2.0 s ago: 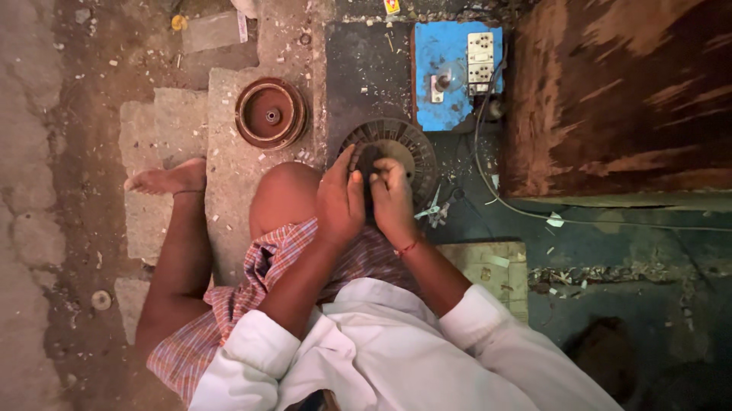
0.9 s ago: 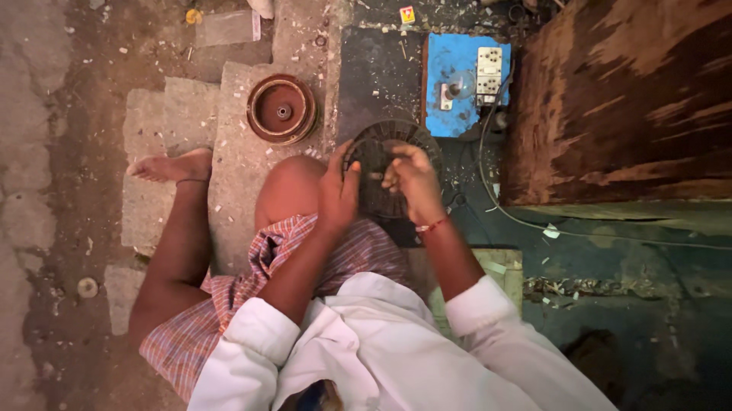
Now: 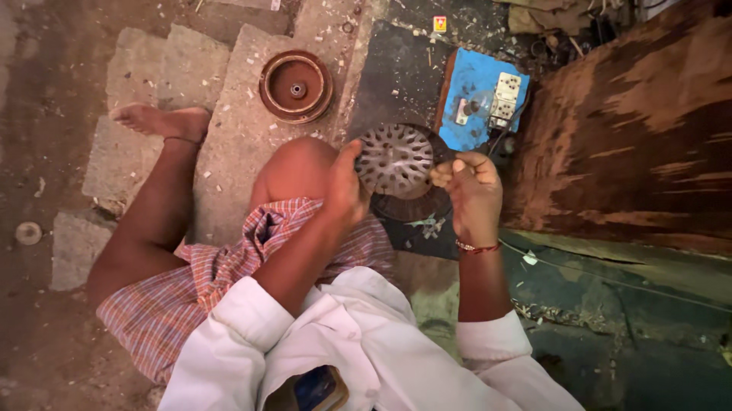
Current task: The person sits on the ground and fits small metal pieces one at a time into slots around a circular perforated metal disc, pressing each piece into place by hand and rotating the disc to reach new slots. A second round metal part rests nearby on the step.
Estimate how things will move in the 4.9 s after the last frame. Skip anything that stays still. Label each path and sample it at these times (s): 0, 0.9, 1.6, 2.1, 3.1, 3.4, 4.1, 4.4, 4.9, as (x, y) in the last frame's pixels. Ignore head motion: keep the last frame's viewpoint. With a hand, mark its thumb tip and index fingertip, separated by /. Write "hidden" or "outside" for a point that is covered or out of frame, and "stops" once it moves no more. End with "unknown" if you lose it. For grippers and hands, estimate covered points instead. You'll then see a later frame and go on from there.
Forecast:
perforated metal stator disc with shaft: (395, 160) (419, 164) stops
left hand: (357, 140)/(374, 137) (406, 143)/(409, 128) (395, 211)/(398, 188) (384, 217)/(395, 193) (383, 216)/(395, 193) (383, 218)/(394, 193) (386, 212)/(393, 184) stops
right hand: (459, 164)/(460, 159) (463, 174)/(465, 172) (441, 175)/(440, 174) (421, 185)/(422, 182) (408, 187)/(411, 184) (407, 182)/(411, 179) (400, 213)/(405, 192) stops

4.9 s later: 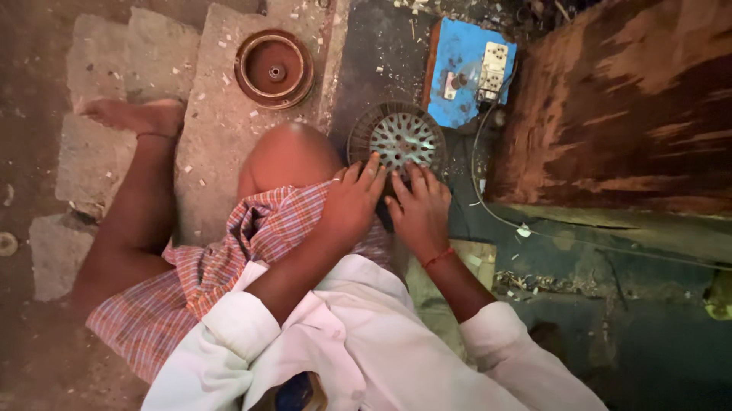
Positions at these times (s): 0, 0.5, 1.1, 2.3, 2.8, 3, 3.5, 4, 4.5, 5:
left hand: (377, 197)/(382, 166) (374, 196)/(382, 166) (367, 195)/(380, 166) (366, 193)/(377, 167) (401, 166)/(396, 146) (410, 154)/(403, 140) (402, 145)/(395, 140) (391, 139)/(400, 139) (379, 138)/(392, 144) (381, 169)/(370, 138)
right hand: (387, 196)/(394, 169) (389, 194)/(394, 167) (394, 191)/(390, 170) (389, 186)/(389, 177) (444, 173)/(444, 167) (447, 175)/(446, 169) (463, 170)/(460, 165) (461, 156)/(457, 148) (428, 129)/(421, 129) (441, 120)/(435, 115)

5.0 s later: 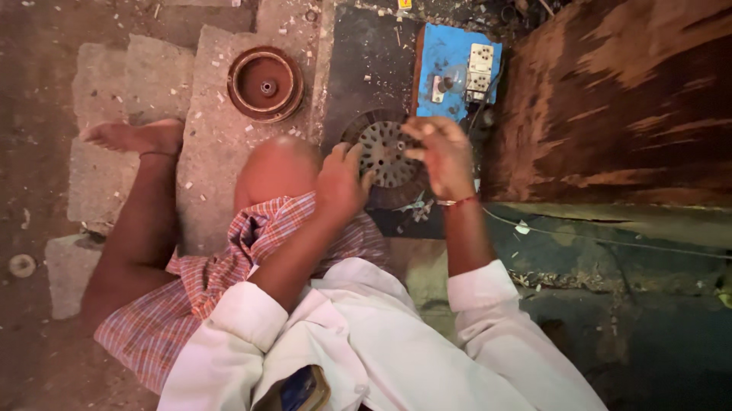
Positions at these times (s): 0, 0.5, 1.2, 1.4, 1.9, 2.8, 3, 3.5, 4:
left hand: (372, 174)/(359, 144) (374, 182)/(367, 153) stops
right hand: (426, 124)/(421, 119) (395, 168)/(396, 164) (389, 196)/(391, 171) (385, 194)/(390, 168) (385, 194)/(390, 168) (388, 194)/(392, 168) (387, 205)/(391, 176) (393, 200)/(393, 178) (401, 185)/(402, 179)

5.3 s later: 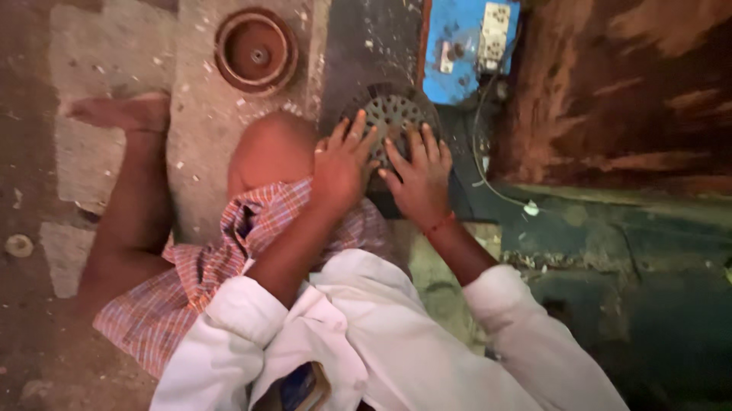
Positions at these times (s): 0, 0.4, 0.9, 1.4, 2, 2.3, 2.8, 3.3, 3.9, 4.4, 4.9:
left hand: (376, 167)/(374, 129) (375, 165)/(374, 126) (371, 162)/(374, 127) (374, 162)/(374, 126) (372, 164)/(375, 127) (369, 163)/(373, 127) (367, 162)/(362, 123) (360, 166)/(363, 137) stops
right hand: (385, 174)/(390, 143) (381, 177)/(388, 146) (373, 181)/(384, 148) (375, 185)/(384, 151) (381, 177)/(383, 154) (382, 170)/(381, 162) (383, 165)/(384, 154) (374, 173)/(383, 145) (373, 166)/(376, 135) (372, 169)/(381, 126) (372, 173)/(380, 129)

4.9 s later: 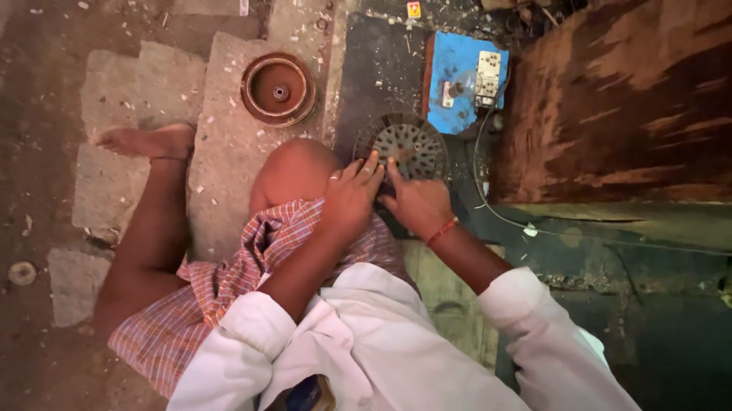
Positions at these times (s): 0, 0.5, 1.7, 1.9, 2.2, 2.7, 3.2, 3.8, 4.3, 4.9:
right hand: (383, 196)/(390, 156) (390, 182)/(393, 150) (384, 196)/(388, 168) (381, 200)/(387, 168) (387, 191)/(390, 166) (394, 164)/(395, 159) (389, 168)/(390, 156) (388, 188)/(392, 159) (395, 180)/(392, 148) (397, 184)/(394, 150)

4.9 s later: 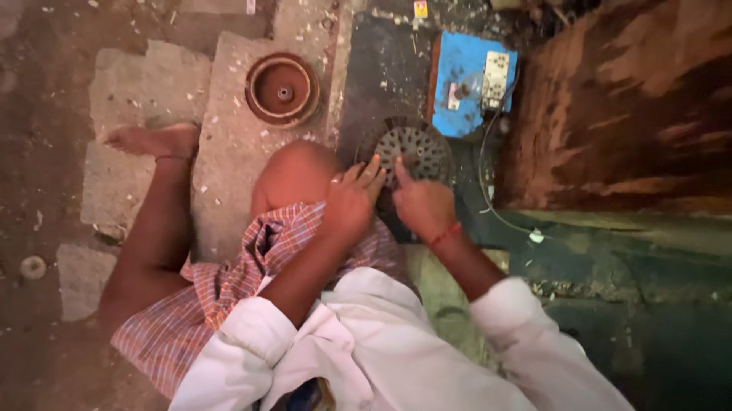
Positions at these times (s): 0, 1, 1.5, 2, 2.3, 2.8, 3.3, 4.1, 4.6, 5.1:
right hand: (399, 187)/(398, 153) (396, 184)/(396, 152) (394, 180)/(398, 148) (398, 179)/(397, 148) (400, 183)/(396, 152) (400, 192)/(394, 161) (395, 198)/(389, 167) (393, 197)/(390, 172) (396, 193)/(392, 165) (395, 190)/(388, 161)

